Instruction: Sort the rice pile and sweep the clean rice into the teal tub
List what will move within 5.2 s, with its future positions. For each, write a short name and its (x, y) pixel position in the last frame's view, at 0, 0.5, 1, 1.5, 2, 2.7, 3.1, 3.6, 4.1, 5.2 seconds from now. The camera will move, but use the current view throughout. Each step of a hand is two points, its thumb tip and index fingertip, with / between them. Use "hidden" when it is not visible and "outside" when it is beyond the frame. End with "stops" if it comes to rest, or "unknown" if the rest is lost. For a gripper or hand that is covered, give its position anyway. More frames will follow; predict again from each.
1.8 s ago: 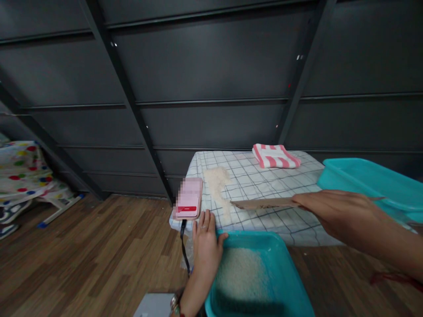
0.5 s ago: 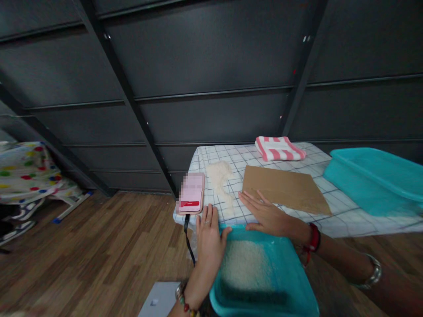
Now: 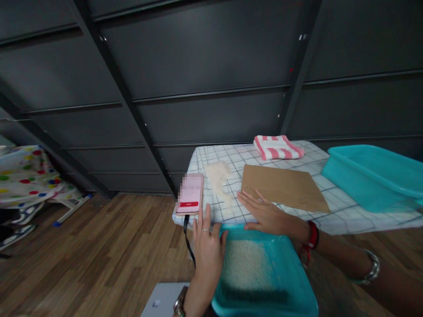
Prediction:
brown cardboard sheet: (284, 187) (284, 187) (284, 187) (284, 187) (284, 187) (284, 187) (284, 187) (284, 187) (284, 180) (249, 175)
left hand: (220, 228)/(221, 227) (223, 232)/(225, 225) (231, 239)/(235, 225) (233, 237)/(238, 225) (217, 237)/(215, 224) (220, 223)/(223, 208) (218, 225)/(215, 208) (217, 224)/(216, 208) stops
right hand: (242, 231)/(234, 199) (242, 232)/(236, 199) (244, 233)/(235, 199) (244, 219)/(236, 200) (243, 223)/(234, 201) (247, 212)/(239, 196) (244, 214)/(238, 201) (254, 200)/(248, 185) (284, 184)/(276, 185) (262, 175)/(250, 180)

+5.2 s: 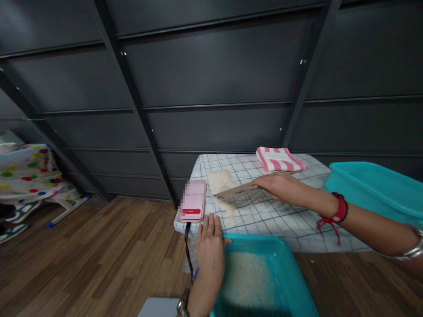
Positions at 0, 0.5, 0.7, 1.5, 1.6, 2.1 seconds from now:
brown cardboard sheet: (254, 185) (249, 190) (255, 194) (259, 196) (259, 194) (268, 192)
right hand: (267, 186)/(254, 190) (262, 190)/(249, 193) (269, 192)/(251, 196) (273, 196)/(257, 200) (274, 194)/(258, 197) (284, 193)/(269, 195)

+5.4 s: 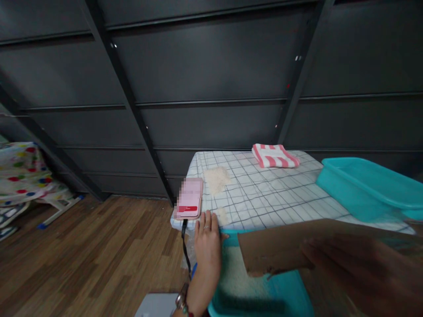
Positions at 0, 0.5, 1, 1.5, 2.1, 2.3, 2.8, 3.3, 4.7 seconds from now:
brown cardboard sheet: hidden hidden (293, 212) (251, 190) (281, 217) (267, 203) (284, 213) hidden (280, 194)
left hand: (214, 230)/(214, 215) (215, 230)/(214, 215) (213, 230)/(214, 215) (213, 233)/(208, 210) (212, 234)/(207, 210) (215, 232)/(206, 208) (217, 234)/(205, 209) (219, 234)/(206, 208) (220, 239)/(219, 229)

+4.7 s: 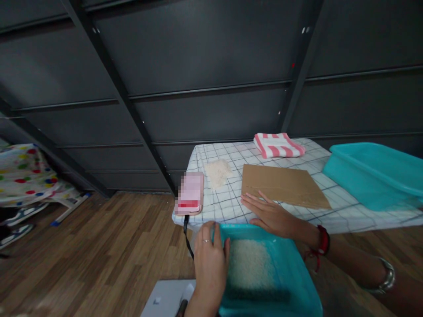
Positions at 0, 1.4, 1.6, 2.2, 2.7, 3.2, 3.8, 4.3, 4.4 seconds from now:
left hand: (222, 234)/(220, 224) (237, 243)/(246, 225) (231, 238)/(239, 229) (213, 251)/(222, 223) (212, 245)/(223, 221) (212, 226)/(220, 212) (210, 225)/(219, 212) (211, 227)/(221, 209) (210, 228)/(220, 209)
right hand: (248, 221)/(239, 204) (248, 221)/(239, 203) (249, 218)/(239, 204) (247, 228)/(238, 208) (246, 232)/(236, 211) (241, 232)/(233, 213) (244, 228)/(237, 205) (243, 228)/(234, 210) (244, 227)/(235, 210)

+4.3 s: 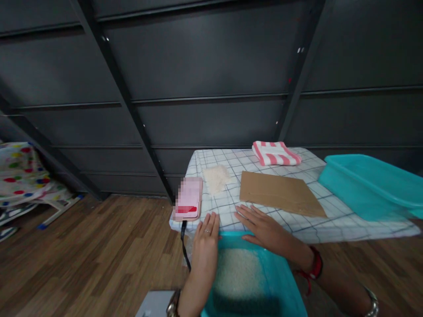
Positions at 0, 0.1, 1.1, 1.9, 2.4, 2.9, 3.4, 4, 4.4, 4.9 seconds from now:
brown cardboard sheet: (280, 193) (280, 193) (280, 193) (280, 191) (284, 174) (276, 163) (265, 172) (263, 179) (262, 179) (265, 186)
right hand: (242, 235)/(233, 216) (242, 234)/(234, 217) (243, 235)/(235, 218) (261, 208)/(256, 190) (280, 176)/(276, 173) (272, 164)/(265, 164) (268, 170)/(259, 173) (269, 177)/(259, 180) (268, 177)/(260, 181) (273, 183)/(261, 188)

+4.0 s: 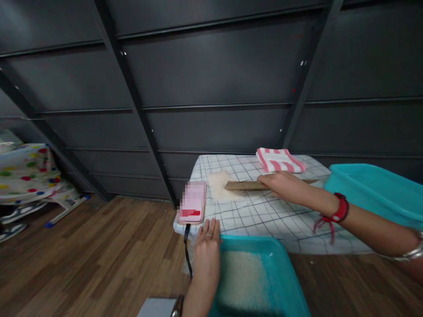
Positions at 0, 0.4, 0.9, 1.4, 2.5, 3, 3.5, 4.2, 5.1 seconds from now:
brown cardboard sheet: (266, 185) (266, 185) (268, 192) (263, 192) (265, 182) (285, 193) (287, 194) (287, 194) (290, 187)
right hand: (272, 183)/(263, 186) (272, 183)/(263, 187) (277, 190)/(265, 194) (276, 190)/(263, 195) (281, 184)/(268, 184) (274, 200)/(269, 193) (250, 242)/(241, 222) (251, 247)/(239, 222) (283, 188)/(276, 186)

